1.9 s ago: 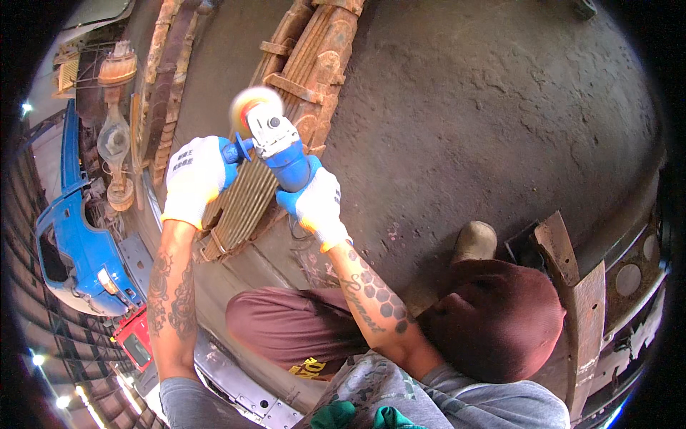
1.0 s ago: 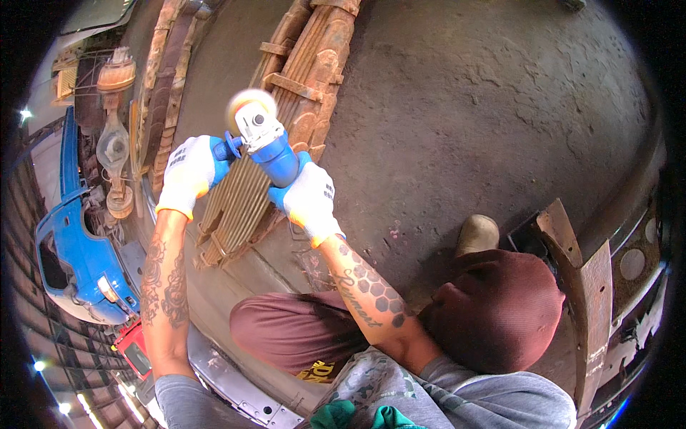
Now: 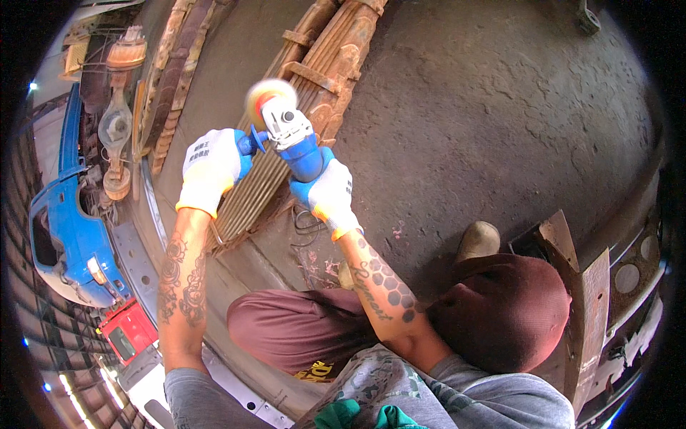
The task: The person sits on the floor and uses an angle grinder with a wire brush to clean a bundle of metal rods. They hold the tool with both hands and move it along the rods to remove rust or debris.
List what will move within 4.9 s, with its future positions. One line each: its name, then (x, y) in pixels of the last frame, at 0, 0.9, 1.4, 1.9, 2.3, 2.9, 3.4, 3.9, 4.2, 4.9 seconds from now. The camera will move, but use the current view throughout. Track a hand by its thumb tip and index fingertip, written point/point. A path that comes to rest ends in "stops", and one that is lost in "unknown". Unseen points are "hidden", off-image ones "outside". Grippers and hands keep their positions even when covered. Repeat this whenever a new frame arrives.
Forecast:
blue and silver angle grinder with wire brush: (290, 131) (283, 151) (297, 123) (279, 154) (277, 157) (314, 116) (318, 113) (316, 114) (292, 128) (302, 112)
left hand: (246, 149)/(239, 153) (248, 167)/(240, 171) (252, 144)/(248, 148) (243, 181)/(240, 182) (243, 184)/(240, 184) (262, 140)/(260, 140) (265, 137)/(262, 136) (267, 136)/(263, 137) (253, 152)/(248, 155) (265, 135)/(258, 139)
right hand: (295, 181)/(312, 166) (294, 192)/(309, 172) (302, 174)/(319, 154) (294, 195)/(304, 173) (294, 194)/(304, 176) (316, 159)/(333, 144) (316, 157)/(332, 142) (318, 157)/(335, 143) (306, 171)/(318, 151) (316, 154)/(331, 135)

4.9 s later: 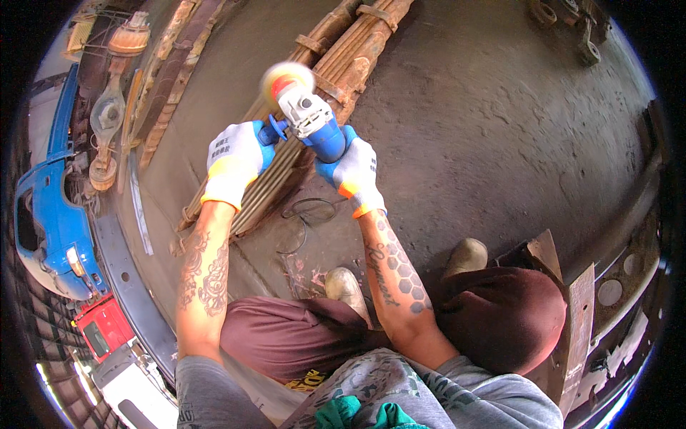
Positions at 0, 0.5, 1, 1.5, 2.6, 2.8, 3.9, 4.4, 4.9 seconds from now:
blue and silver angle grinder with wire brush: (309, 117) (306, 117) (307, 120) (287, 132) (306, 120) (309, 112) (308, 118) (287, 140) (279, 151)
left hand: (270, 136)/(261, 139) (269, 139)/(263, 139) (271, 140)/(263, 141) (259, 156)/(253, 156) (272, 143)/(264, 142) (276, 135)/(264, 137) (271, 143)/(265, 142) (259, 170)/(255, 166) (254, 178)/(247, 177)
right hand: (318, 161)/(334, 143) (320, 159)/(333, 141) (321, 162)/(333, 141) (309, 166)/(320, 148) (322, 158)/(332, 137) (323, 153)/(334, 134) (322, 154)/(333, 135) (311, 177)/(318, 151) (305, 186)/(312, 164)

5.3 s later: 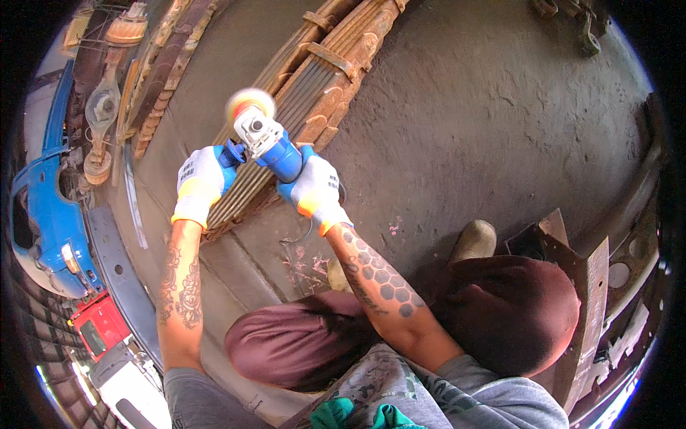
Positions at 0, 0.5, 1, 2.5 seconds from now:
blue and silver angle grinder with wire brush: (264, 137) (271, 133) (261, 140) (272, 118)
left hand: (234, 159)/(229, 161) (222, 143)/(216, 145) (212, 146)/(208, 146) (220, 113)/(215, 115)
right hand: (284, 182)/(296, 160) (264, 186)/(285, 171) (250, 191)/(271, 177) (252, 170)/(274, 160)

